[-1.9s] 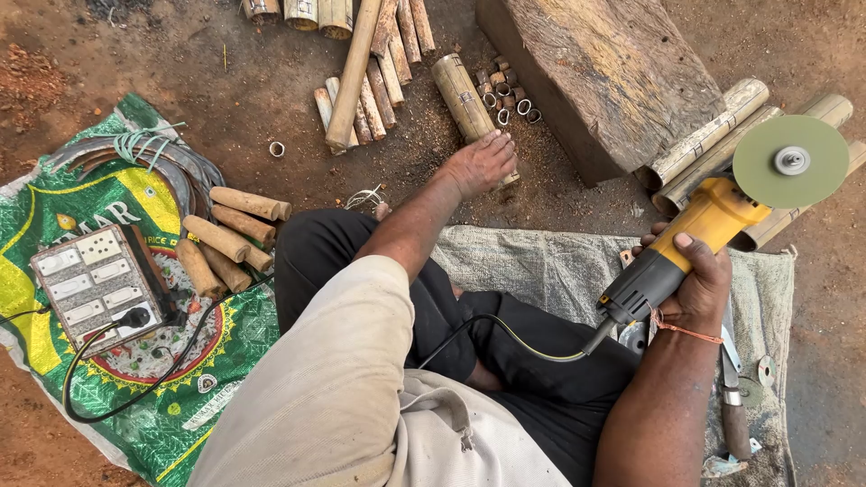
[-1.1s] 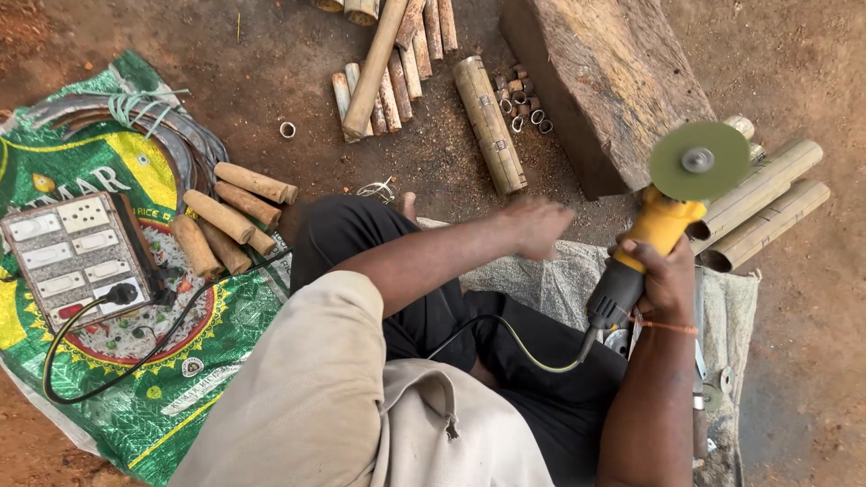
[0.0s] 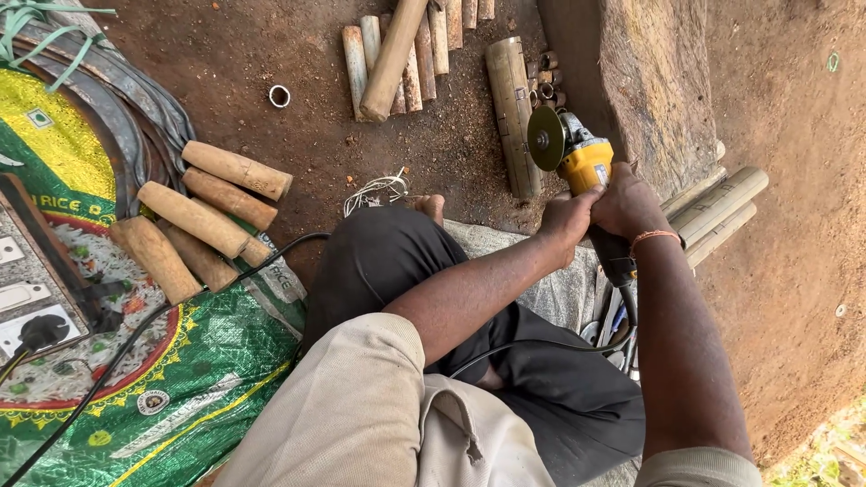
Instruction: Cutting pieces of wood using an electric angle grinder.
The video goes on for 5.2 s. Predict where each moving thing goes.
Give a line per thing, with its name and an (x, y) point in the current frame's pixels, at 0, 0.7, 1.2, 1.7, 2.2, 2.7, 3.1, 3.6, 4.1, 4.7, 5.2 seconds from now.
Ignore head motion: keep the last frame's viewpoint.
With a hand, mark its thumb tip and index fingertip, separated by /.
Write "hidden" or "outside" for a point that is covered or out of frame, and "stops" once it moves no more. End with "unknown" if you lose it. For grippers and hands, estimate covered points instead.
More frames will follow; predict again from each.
yellow and black angle grinder: (586, 168) (583, 169) (582, 168) (583, 168) (582, 168) (580, 167) (589, 163) (585, 164) (583, 162) (582, 150) (582, 150)
left hand: (597, 191)/(596, 199) (595, 189)/(595, 200) (595, 189)/(595, 201) (593, 188)/(593, 200) (592, 190)/(593, 202) (591, 189)/(593, 201) (599, 188)/(600, 198) (601, 183)/(598, 197) (597, 182)/(596, 195) (592, 165)/(591, 182) (597, 165)/(598, 183)
right hand: (589, 209)/(613, 187) (584, 214)/(611, 186) (583, 210)/(611, 187) (583, 212)/(612, 186) (584, 211)/(613, 187) (584, 209)/(610, 184) (588, 211)/(612, 183) (587, 212)/(618, 178) (590, 210)/(614, 181) (587, 187)/(609, 166) (580, 193)/(607, 167)

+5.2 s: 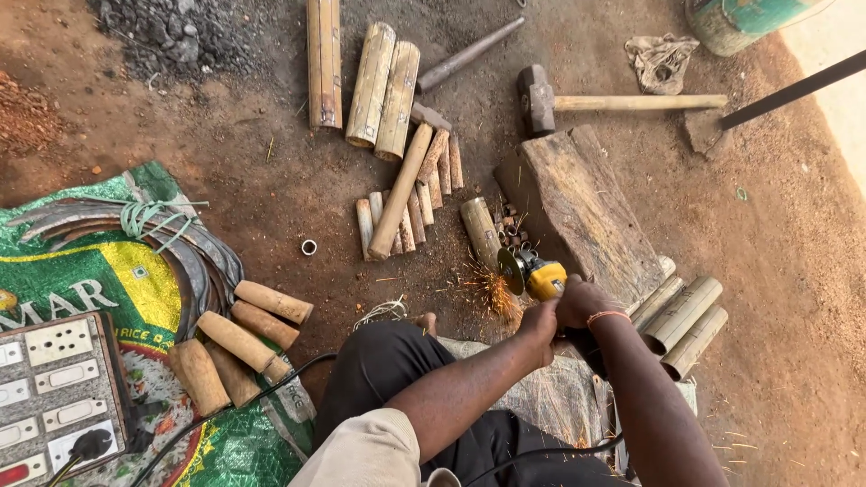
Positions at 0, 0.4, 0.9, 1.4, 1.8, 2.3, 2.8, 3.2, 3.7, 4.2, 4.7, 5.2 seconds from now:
left hand: (561, 293)/(569, 308) (559, 301)/(567, 313) (559, 304)/(567, 318) (561, 306)/(569, 320) (560, 306)/(567, 320) (561, 306)/(571, 321) (570, 309)/(574, 323) (560, 307)/(567, 321) (557, 312)/(569, 328) (568, 308)/(575, 320) (560, 311)/(566, 323) (560, 308)/(569, 322)
right hand: (554, 318)/(572, 294) (559, 323)/(575, 298) (561, 326)/(574, 301) (561, 332)/(575, 303) (561, 330)/(574, 303) (558, 333)/(576, 302) (563, 329)/(578, 300) (562, 326)/(574, 304) (554, 333)/(578, 305) (567, 334)/(579, 300) stops

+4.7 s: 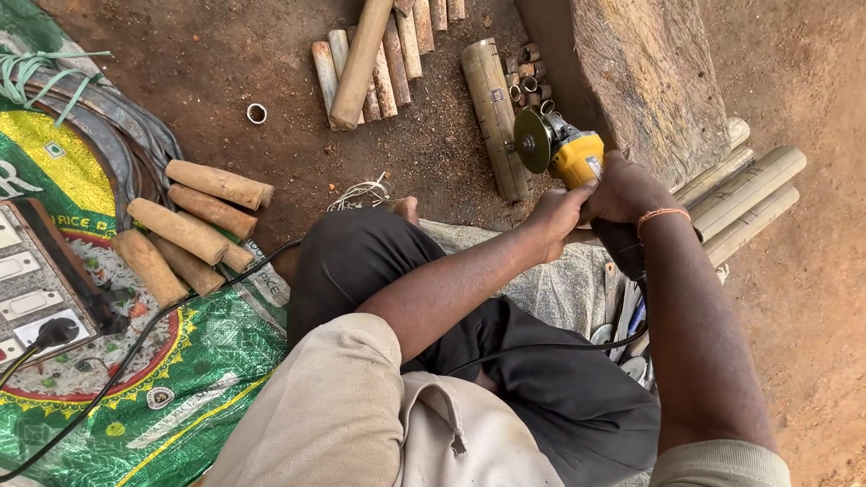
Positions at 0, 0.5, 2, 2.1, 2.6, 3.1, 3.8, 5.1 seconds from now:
yellow and black angle grinder: (578, 162) (578, 160) (602, 156) (599, 160) (589, 182) (567, 188) (553, 133) (627, 162)
left hand: (591, 184)/(597, 199) (591, 181)/(600, 197) (614, 183)/(606, 190) (615, 181)/(608, 185) (608, 168)/(617, 158) (563, 132)/(577, 139) (579, 131)/(587, 114) (652, 175)/(643, 192)
right hand: (586, 216)/(613, 170) (591, 211)/(617, 169) (591, 208)/(628, 166) (578, 212)/(619, 168) (563, 246)/(619, 159) (447, 298)/(460, 288) (525, 273)/(529, 266) (624, 213)/(654, 163)

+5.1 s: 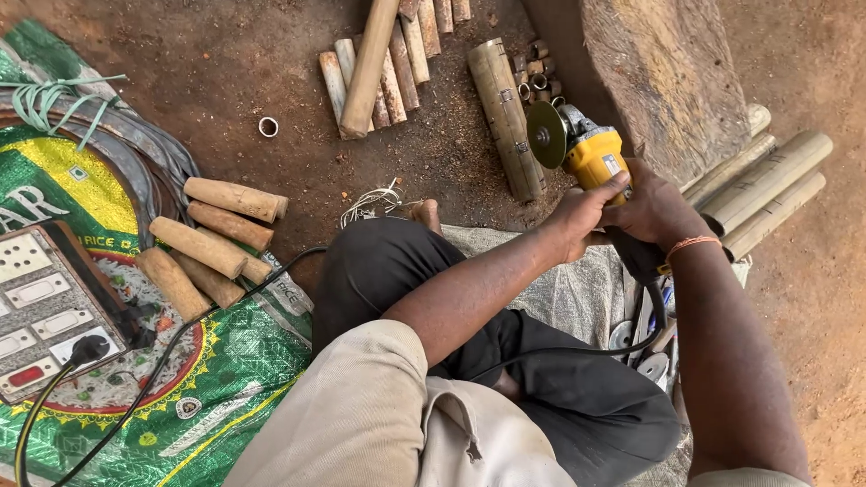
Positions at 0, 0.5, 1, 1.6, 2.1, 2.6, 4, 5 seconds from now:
yellow and black angle grinder: (597, 164) (596, 166) (594, 168) (595, 169) (597, 169) (599, 168) (608, 174) (621, 195)
left hand: (620, 176)/(619, 193) (618, 176)/(620, 193) (618, 178)/(618, 195) (618, 181)/(619, 198) (620, 181)/(619, 199) (620, 181)/(620, 196) (633, 192)/(623, 206) (649, 219)/(642, 230)
right hand: (594, 217)/(624, 163) (594, 222)/(623, 175) (597, 227)/(623, 171) (595, 228)/(625, 179) (601, 229)/(628, 180) (602, 229)/(630, 176) (609, 222)/(631, 192) (624, 249)/(650, 201)

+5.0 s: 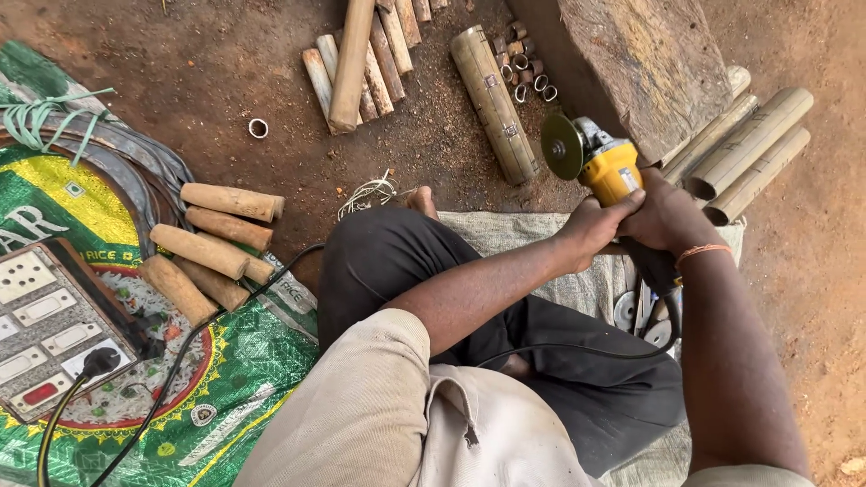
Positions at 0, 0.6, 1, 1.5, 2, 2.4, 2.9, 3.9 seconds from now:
yellow and black angle grinder: (612, 174) (550, 106) (551, 100) (548, 102) (547, 100) (546, 99) (570, 108) (552, 110)
left hand: (641, 196)/(635, 208) (567, 116)/(566, 136) (569, 112)/(573, 128) (567, 113)/(569, 127) (566, 113)/(569, 126) (564, 111)/(571, 130) (584, 119)/(590, 128) (570, 123)/(575, 135)
right hand: (618, 228)/(641, 178) (562, 144)/(585, 119) (563, 141)/(587, 111) (561, 147)/(587, 112) (560, 145)/(587, 113) (559, 143)/(584, 109) (579, 151)/(602, 119) (566, 152)/(591, 114)

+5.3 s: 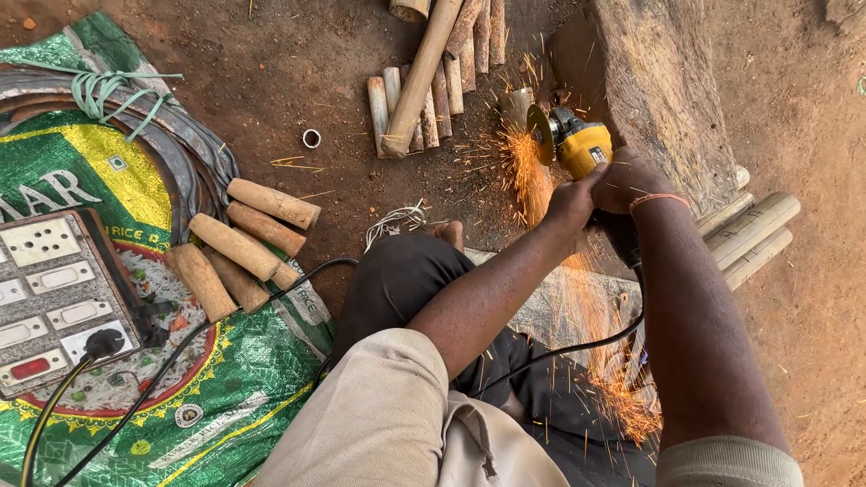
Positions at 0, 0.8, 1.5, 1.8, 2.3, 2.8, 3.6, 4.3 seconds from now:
yellow and black angle grinder: (585, 153) (601, 153) (601, 154) (600, 154) (601, 155) (605, 154) (677, 194) (731, 276)
thick bamboo tube with wire staples: (525, 152) (525, 152) (525, 152) (525, 152) (525, 152) (525, 152) (525, 152) (528, 131)
left hand: (601, 166)/(604, 185) (615, 174)/(612, 184) (613, 176)/(608, 184) (611, 175)/(607, 186) (614, 176)/(611, 186) (618, 176)/(615, 187) (685, 224)/(659, 205) (525, 199)/(551, 189)
right hand: (589, 197)/(621, 166) (606, 205)/(635, 166) (612, 204)/(630, 171) (608, 204)/(628, 173) (605, 210)/(629, 173) (612, 208)/(633, 173) (647, 229)/(681, 204) (692, 299)/(720, 268)

